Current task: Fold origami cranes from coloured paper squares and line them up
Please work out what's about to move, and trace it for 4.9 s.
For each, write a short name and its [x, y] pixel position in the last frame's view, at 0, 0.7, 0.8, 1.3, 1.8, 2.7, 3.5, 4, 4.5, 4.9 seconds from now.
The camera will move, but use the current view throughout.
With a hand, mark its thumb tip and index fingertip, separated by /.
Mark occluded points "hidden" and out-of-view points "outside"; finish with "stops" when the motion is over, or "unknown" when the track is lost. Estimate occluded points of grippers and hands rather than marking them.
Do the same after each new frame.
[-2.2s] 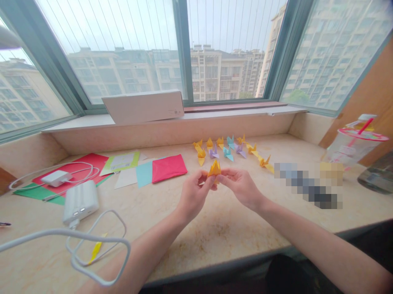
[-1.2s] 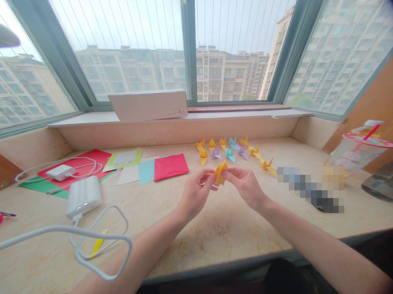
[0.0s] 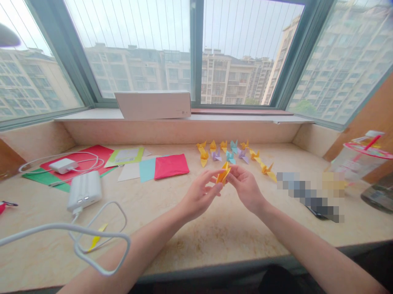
yellow origami crane: [223, 174] [220, 175] [220, 175] [215, 182] [219, 176] [217, 179] [216, 173] [217, 173] [220, 178] [218, 177]
left hand: [223, 184]/[226, 174] [221, 182]/[218, 184] [219, 181]/[216, 185] [214, 175]/[213, 178] [221, 180]/[218, 182] [224, 182]/[214, 180] [217, 175]/[215, 170] [216, 173]/[219, 174] [220, 179]/[222, 180] [219, 176]/[216, 179]
right hand: [225, 174]/[222, 171] [220, 179]/[219, 176] [220, 179]/[220, 176] [218, 181]/[217, 179] [221, 176]/[222, 172] [223, 178]/[220, 175] [224, 177]/[225, 174] [223, 180]/[225, 177] [227, 179]/[228, 177] [229, 178]/[227, 172]

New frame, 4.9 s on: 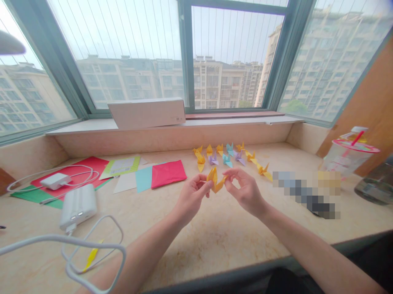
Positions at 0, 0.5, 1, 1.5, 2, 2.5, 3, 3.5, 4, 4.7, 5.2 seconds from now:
left hand: [216, 181]/[213, 184] [218, 184]/[215, 185] [219, 186]/[216, 186] [219, 186]/[216, 186] [218, 187]/[218, 185] [218, 189]/[219, 191] [220, 186]/[219, 188] [218, 185]/[220, 189] [216, 184]/[219, 180] [217, 186]/[222, 181] [216, 185]/[220, 184]
right hand: [226, 182]/[224, 176] [224, 183]/[223, 181] [223, 181]/[223, 181] [223, 181]/[222, 181] [223, 184]/[223, 184] [222, 184]/[222, 185] stops

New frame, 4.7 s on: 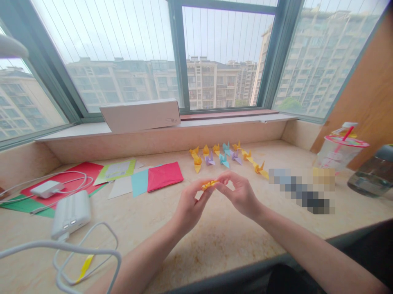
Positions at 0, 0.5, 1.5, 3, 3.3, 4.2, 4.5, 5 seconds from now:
yellow origami crane: [209, 185] [207, 184] [208, 187] [213, 183] [212, 181] [212, 177] [211, 177] [211, 180]
left hand: [213, 188]/[217, 183] [212, 187]/[216, 185] [214, 187]/[216, 190] [214, 186]/[212, 182] [211, 184]/[206, 182] stops
right hand: [216, 184]/[217, 185] [216, 184]/[216, 187] [214, 183]/[213, 188] [214, 183]/[211, 181] [215, 184]/[212, 180] [215, 184]/[213, 180] [215, 183]/[214, 174] [216, 183]/[214, 177]

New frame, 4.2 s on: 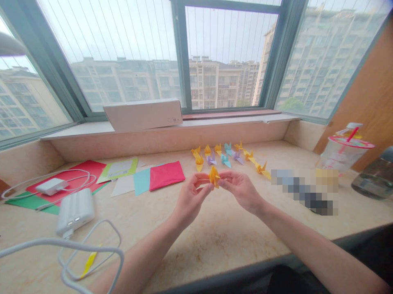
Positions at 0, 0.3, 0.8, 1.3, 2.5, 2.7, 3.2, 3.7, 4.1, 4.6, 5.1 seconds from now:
yellow origami crane: [214, 176] [213, 177] [213, 179] [215, 181] [215, 182] [215, 183] [213, 185] [215, 185] [214, 185] [217, 185] [219, 181]
right hand: [218, 183]/[215, 179] [217, 183]/[217, 174] [219, 182]/[217, 176] [219, 183]/[217, 181] [221, 181]/[220, 182] [220, 184]/[219, 184] [218, 188]/[217, 188] [220, 183]/[220, 185] [222, 182]/[222, 184] [223, 184]/[223, 185] [228, 175]/[223, 176]

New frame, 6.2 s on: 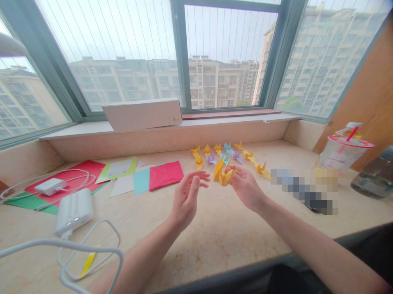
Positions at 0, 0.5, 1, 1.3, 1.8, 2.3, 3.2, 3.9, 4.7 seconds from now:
yellow origami crane: [223, 174] [222, 187] [210, 172] [214, 175] [213, 182] [214, 179] [210, 177] [213, 175] [214, 181]
left hand: [201, 178]/[208, 174] [222, 195]/[222, 191] [210, 181]/[207, 184] [213, 185]/[209, 183] [211, 182]/[207, 184] [207, 178]/[205, 180] [209, 180]/[206, 178] [212, 184]/[209, 182] [206, 182]/[208, 178]
right hand: [225, 171]/[222, 174] [220, 180]/[217, 179] [224, 174]/[223, 171] [216, 183]/[215, 180] [218, 183]/[216, 184] [222, 176]/[221, 179] [220, 180]/[218, 179] [217, 181]/[215, 180] [221, 181]/[221, 183]

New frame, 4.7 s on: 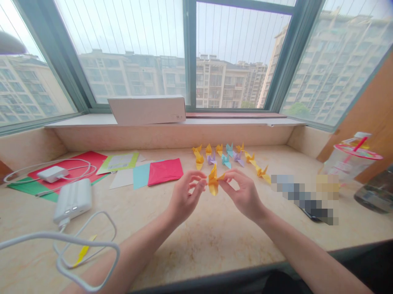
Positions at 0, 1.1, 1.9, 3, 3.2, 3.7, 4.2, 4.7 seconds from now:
left hand: [205, 182]/[207, 178] [203, 180]/[203, 179] [205, 185]/[209, 185] [208, 183]/[208, 187] [210, 186]/[210, 188] [207, 179]/[205, 185] [208, 178]/[205, 181] [217, 191]/[216, 177]
right hand: [220, 182]/[220, 183] [226, 178]/[224, 177] [228, 174]/[225, 174] [216, 184]/[218, 184] [216, 182]/[216, 184] [216, 187]/[215, 190] [222, 178]/[220, 180] [218, 182]/[218, 186]

